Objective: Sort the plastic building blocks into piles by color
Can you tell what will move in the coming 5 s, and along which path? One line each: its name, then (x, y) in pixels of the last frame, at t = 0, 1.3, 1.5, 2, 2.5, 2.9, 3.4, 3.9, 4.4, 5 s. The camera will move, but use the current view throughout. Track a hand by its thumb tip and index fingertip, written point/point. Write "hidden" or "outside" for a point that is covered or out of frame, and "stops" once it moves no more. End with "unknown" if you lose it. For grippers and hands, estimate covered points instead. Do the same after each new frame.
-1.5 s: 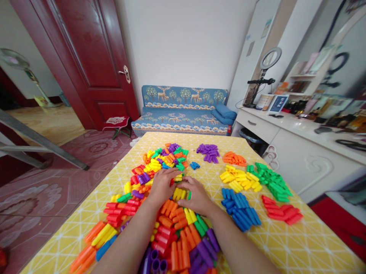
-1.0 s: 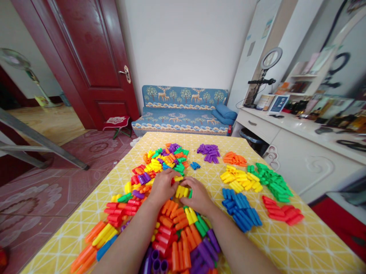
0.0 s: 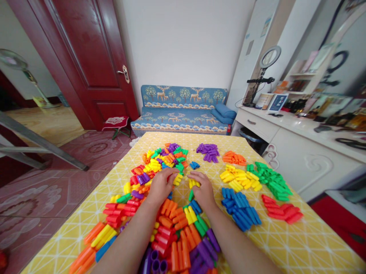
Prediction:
yellow building block: (194, 183) (190, 185) (189, 186) (190, 184) (190, 184) (215, 164) (222, 166) (224, 167) hidden hidden
yellow building block: (178, 180) (180, 180) (180, 178) (180, 178) (180, 178) (181, 178) (180, 178) (183, 181) (184, 185) (185, 183)
left hand: (177, 173)/(181, 171) (178, 185)/(180, 176) (177, 184)/(177, 177) (177, 184)/(178, 177) (179, 184)/(180, 174) (181, 185)/(180, 175) (181, 185)/(180, 175) (180, 186)/(181, 177) (185, 192)/(187, 179) (185, 193)/(186, 177)
right hand: (197, 188)/(187, 177) (184, 188)/(188, 181) (185, 190)/(188, 182) (187, 188)/(186, 180) (188, 191)/(188, 181) (212, 168)/(212, 160) (222, 168)/(221, 163) (184, 191)/(183, 175) (187, 186)/(185, 179) (187, 187)/(188, 177)

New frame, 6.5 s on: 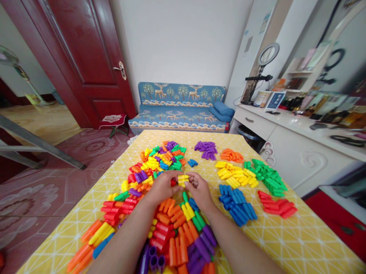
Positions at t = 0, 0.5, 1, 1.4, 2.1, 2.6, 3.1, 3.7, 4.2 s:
yellow building block: (183, 180) (184, 180) (184, 179) (205, 164) (237, 172) hidden hidden hidden hidden
left hand: (182, 188)/(184, 174) (182, 187)/(184, 175) (183, 183)/(184, 178) (181, 181)/(182, 179) (180, 182)/(182, 179) (171, 171)/(174, 167) (168, 173)/(169, 168) (164, 176)/(168, 170) (167, 176)/(170, 172)
right hand: (186, 182)/(185, 175) (187, 181)/(187, 175) (186, 182)/(186, 178) (210, 167)/(208, 162) (241, 173)/(238, 168) (187, 184)/(183, 179) (186, 186)/(181, 184) stops

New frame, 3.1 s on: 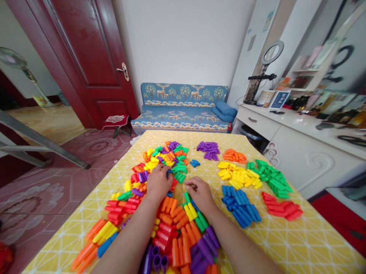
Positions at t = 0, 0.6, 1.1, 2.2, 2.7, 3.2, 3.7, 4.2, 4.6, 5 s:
blue building block: (169, 173) (169, 175) (171, 176) (169, 174) (187, 180) (214, 179) (225, 192) (226, 191) hidden hidden
blue building block: (194, 205) (194, 205) (194, 205) (194, 205) (194, 205) (194, 205) (194, 205) (187, 190) (189, 183) (189, 182)
left hand: (170, 173)/(171, 168) (167, 176)/(170, 170) (169, 176)/(173, 172) (174, 175)/(176, 174) (184, 182)/(185, 182) (181, 180)/(186, 178) (182, 180)/(185, 180) (182, 180)/(186, 179) (190, 187)/(192, 178) (187, 184)/(188, 181)
right hand: (188, 187)/(183, 185) (188, 186)/(183, 186) (188, 186)/(184, 186) (186, 186)/(183, 184) (187, 182)/(183, 177) (213, 183)/(210, 177) (221, 195)/(216, 193) (187, 193)/(186, 188) (186, 187)/(190, 183) (188, 187)/(189, 182)

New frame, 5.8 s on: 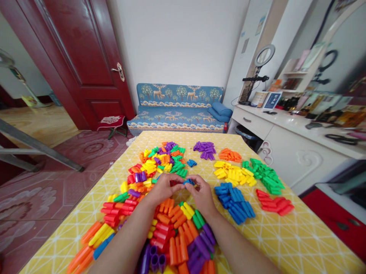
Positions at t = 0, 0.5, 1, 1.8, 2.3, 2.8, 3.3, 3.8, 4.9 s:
blue building block: (189, 183) (222, 188) (222, 190) hidden hidden hidden hidden hidden hidden
pile of blue blocks: (234, 202) (234, 202) (234, 202) (233, 202) (242, 204) stops
pile of mixed-color blocks: (157, 207) (157, 207) (157, 207) (157, 207) (157, 207) (157, 207) (157, 207) (161, 216) (161, 222)
left hand: (185, 186)/(186, 185) (184, 184)/(185, 184) (184, 184)/(185, 184) (183, 183)/(184, 184) (182, 182)/(184, 183) (149, 151)/(153, 153) (126, 156)/(129, 157) (130, 182)/(130, 174) outside/(131, 221)
right hand: (186, 184)/(186, 179) (223, 183)/(222, 180) (220, 187)/(217, 186) (224, 201)/(217, 194) (200, 204)/(193, 193) (193, 202)/(189, 197) (194, 200)/(189, 198) (194, 200)/(189, 198) (195, 197)/(191, 196)

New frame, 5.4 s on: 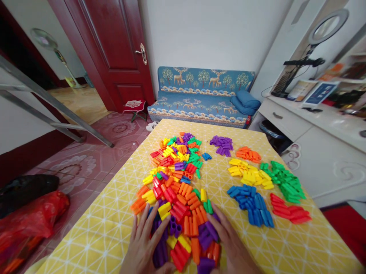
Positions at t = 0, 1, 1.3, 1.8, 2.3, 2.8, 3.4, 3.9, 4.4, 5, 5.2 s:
pile of mixed-color blocks: (177, 197) (180, 190) (178, 193) (178, 190) stops
orange building block: hidden (185, 183) (185, 183) (185, 183) (187, 179) (209, 167) (250, 156) (250, 155) (244, 150) (247, 151) hidden
left hand: (174, 262)/(171, 218) (169, 174)/(164, 163) (169, 172)/(165, 163) (169, 171)/(165, 164) stops
right hand: (207, 269)/(209, 215) (200, 167)/(199, 160) (202, 173)/(202, 166) (188, 186)/(186, 179) (191, 182)/(190, 179) (214, 167)/(215, 163) (257, 159)/(254, 156) (256, 157)/(253, 155) (247, 151)/(246, 149) (181, 189)/(182, 184) (181, 188)/(182, 182)

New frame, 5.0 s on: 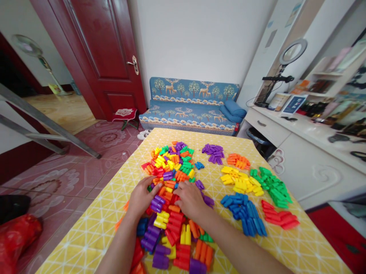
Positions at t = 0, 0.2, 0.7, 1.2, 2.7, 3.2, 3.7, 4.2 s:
orange building block: (170, 184) (170, 184) (170, 184) (168, 183) (239, 156) (240, 159) stops
right hand: (174, 203)/(175, 197) (174, 202)/(175, 195) (174, 195)/(172, 187) (172, 187)/(171, 181) (241, 152)/(243, 153) (244, 157)/(244, 157) (204, 174)/(201, 173) (169, 238)/(169, 226)

